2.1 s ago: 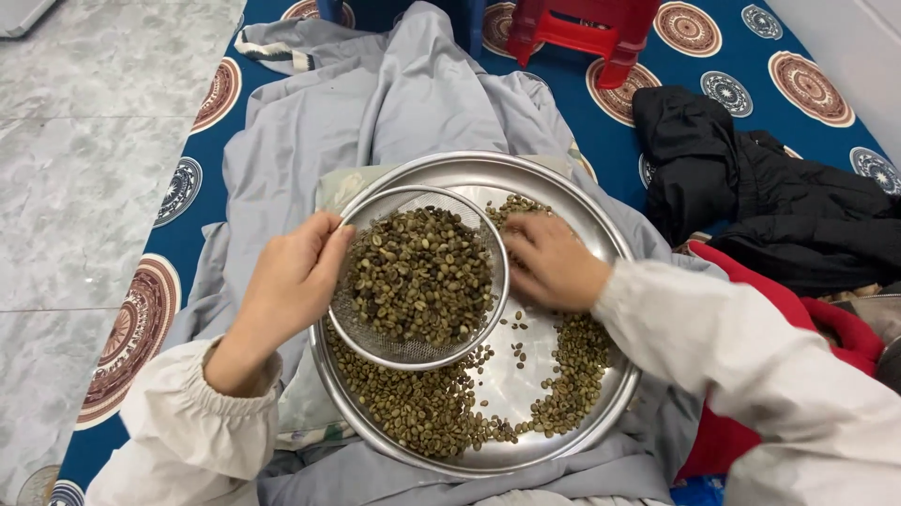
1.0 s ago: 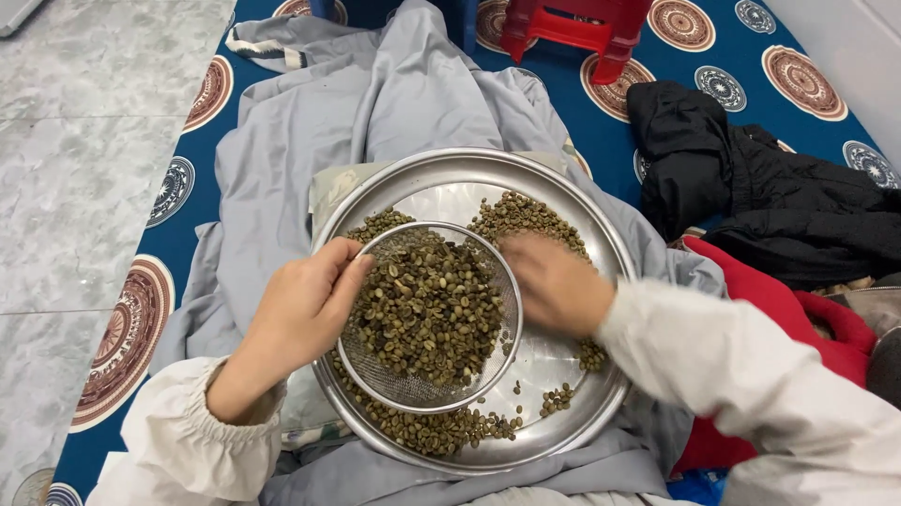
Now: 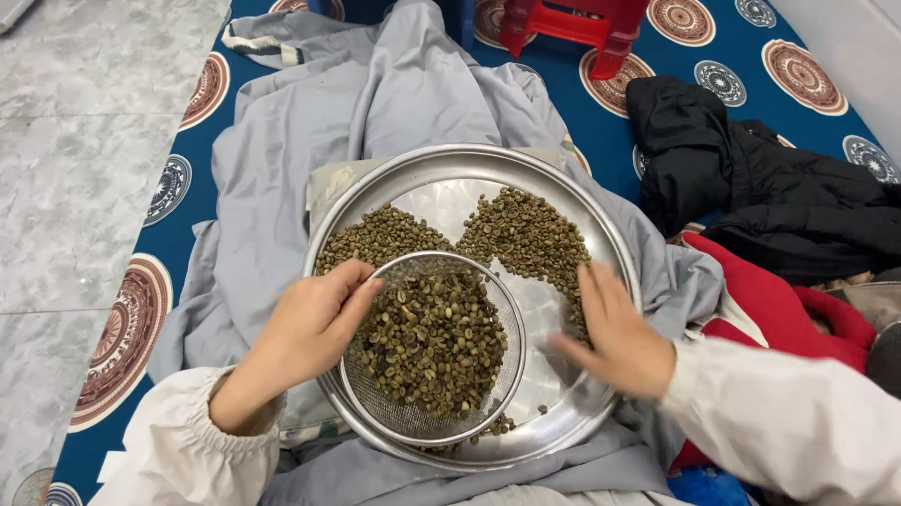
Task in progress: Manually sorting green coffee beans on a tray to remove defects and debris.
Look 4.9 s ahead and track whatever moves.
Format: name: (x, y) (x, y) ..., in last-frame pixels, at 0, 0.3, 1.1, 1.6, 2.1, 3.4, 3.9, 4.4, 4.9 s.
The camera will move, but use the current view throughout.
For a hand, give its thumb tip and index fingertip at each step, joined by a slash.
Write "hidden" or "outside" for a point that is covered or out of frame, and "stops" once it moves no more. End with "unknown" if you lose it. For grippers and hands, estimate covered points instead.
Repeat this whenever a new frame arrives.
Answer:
round metal mesh sieve of coffee beans: (432, 349) (451, 372) (526, 375) (527, 367) stops
left hand: (369, 288)/(376, 296) (399, 306)/(399, 316) (478, 307)/(475, 313) (471, 206)/(469, 206) (476, 214)/(472, 213) (470, 218)/(469, 215) (457, 174)/(458, 182) (438, 182)/(444, 181) (452, 203)/(452, 206)
right hand: (547, 335)/(573, 266) (537, 349)/(561, 284) (494, 202)/(490, 183) (500, 205)/(497, 203) (503, 213)/(501, 212) (498, 212)/(498, 208) (522, 179)/(518, 188) (477, 214)/(474, 211) (480, 199)/(478, 199)

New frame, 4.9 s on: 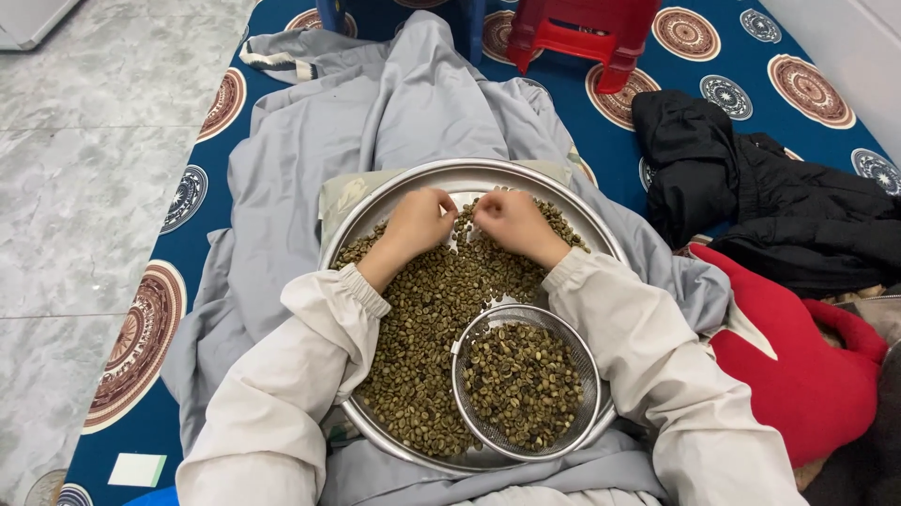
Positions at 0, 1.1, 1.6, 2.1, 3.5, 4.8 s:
left hand: (453, 215)/(453, 218) (450, 198)/(450, 205) (446, 231)/(449, 228) (454, 232)/(454, 230) (440, 182)/(433, 190) (441, 204)/(442, 215)
right hand: (481, 212)/(479, 212) (489, 200)/(489, 202) (479, 223)/(467, 218) (474, 226)/(478, 222) (490, 188)/(483, 186) (471, 232)/(465, 230)

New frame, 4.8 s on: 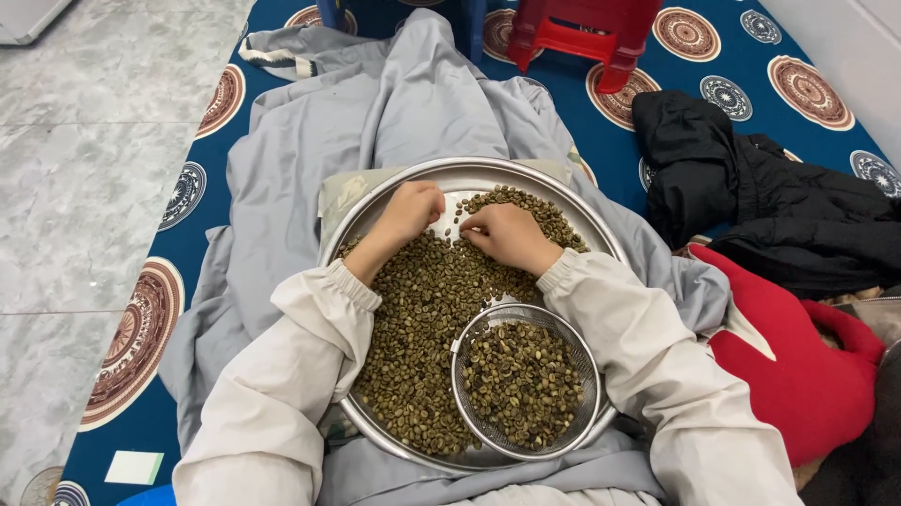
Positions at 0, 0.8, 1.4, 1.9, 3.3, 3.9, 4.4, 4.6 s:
left hand: (441, 204)/(443, 214) (447, 231)/(444, 228) (446, 221)/(437, 220) (471, 197)/(477, 203) (457, 216)/(460, 214) (463, 211)/(466, 209) (462, 211)/(463, 206) (460, 209)/(458, 206)
right hand: (471, 232)/(465, 229) (466, 216)/(458, 215) (501, 185)/(495, 186) (503, 205)/(497, 198) (495, 211)/(482, 202) (477, 209)/(483, 205) (474, 207)/(482, 205) (484, 192)/(490, 194)

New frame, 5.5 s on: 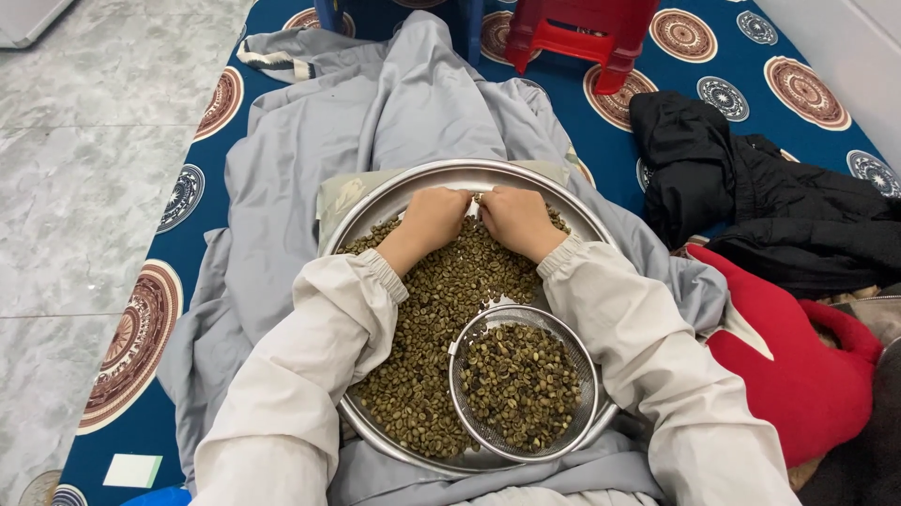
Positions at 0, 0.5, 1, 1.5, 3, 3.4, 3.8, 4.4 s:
left hand: (459, 204)/(460, 205) (464, 196)/(461, 195) (459, 211)/(466, 209) (470, 211)/(471, 207) (462, 202)/(461, 198) (461, 170)/(459, 175) (456, 186)/(464, 195) (446, 203)/(447, 202)
right hand: (488, 208)/(491, 208) (501, 184)/(503, 186) (487, 217)/(482, 213) (514, 170)/(510, 172) (497, 208)/(499, 205) (495, 217)/(492, 216) (505, 184)/(499, 190) (485, 214)/(482, 211)

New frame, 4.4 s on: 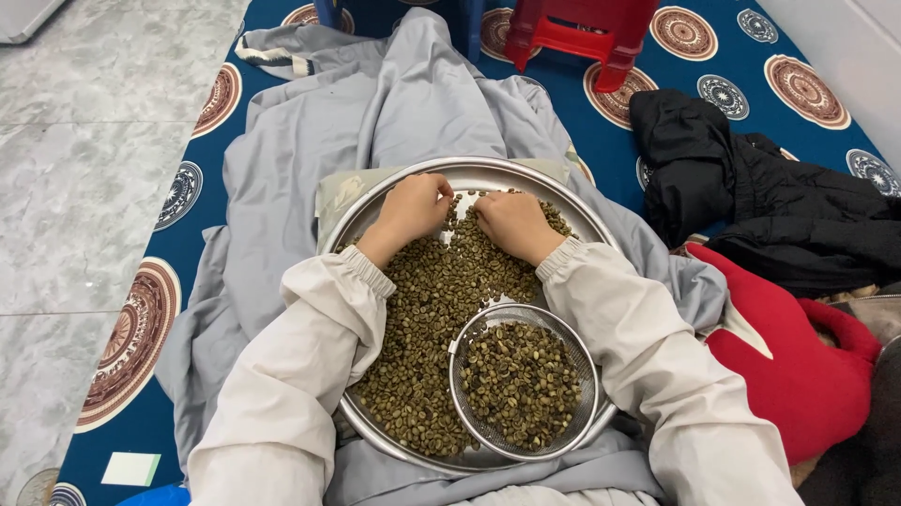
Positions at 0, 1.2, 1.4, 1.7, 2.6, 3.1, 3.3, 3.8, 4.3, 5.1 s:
left hand: (446, 201)/(446, 200) (444, 180)/(433, 188) (425, 173)/(422, 179) (436, 196)/(436, 209) (442, 215)/(444, 214) (437, 192)/(434, 197) (436, 205)/(438, 217) (445, 212)/(446, 212) (442, 185)/(432, 194) (471, 221)/(480, 220)
right hand: (485, 212)/(482, 210) (469, 216)/(461, 214) (475, 212)/(471, 209) (474, 211)/(468, 206) (456, 214)/(458, 211) (492, 180)/(483, 183) (476, 214)/(467, 213) (463, 213)/(463, 212) (483, 185)/(486, 190) (502, 220)/(497, 213)

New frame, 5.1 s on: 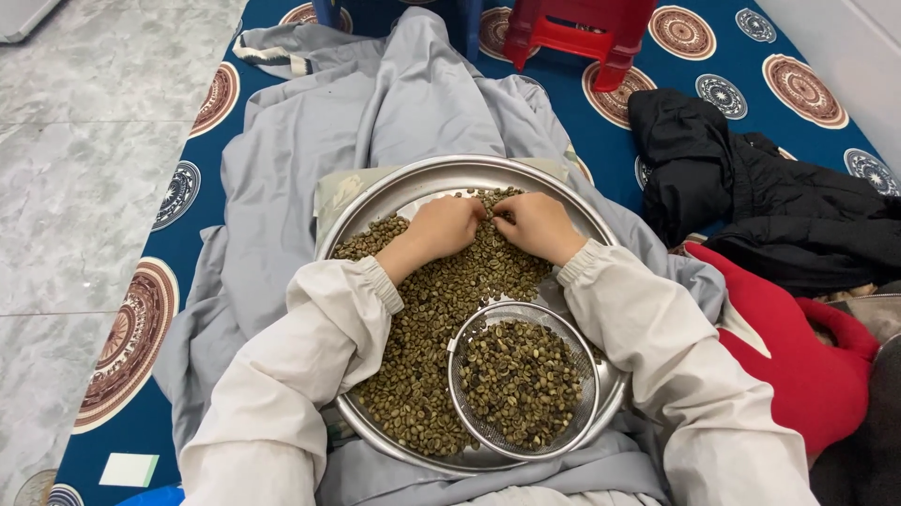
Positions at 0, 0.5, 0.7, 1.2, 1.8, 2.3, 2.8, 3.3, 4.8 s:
left hand: (470, 219)/(479, 218) (458, 211)/(464, 211) (462, 208)/(470, 208) (467, 211)/(472, 209) (472, 211)/(471, 204) (483, 206)/(472, 205) (442, 169)/(446, 175) (440, 187)/(447, 202) (464, 217)/(470, 216)
right hand: (501, 218)/(496, 211) (492, 215)/(484, 208) (498, 197)/(498, 197) (501, 213)/(493, 207) (486, 214)/(496, 210) (492, 205)/(499, 205) (515, 175)/(505, 172) (488, 200)/(487, 202) (510, 195)/(509, 202)

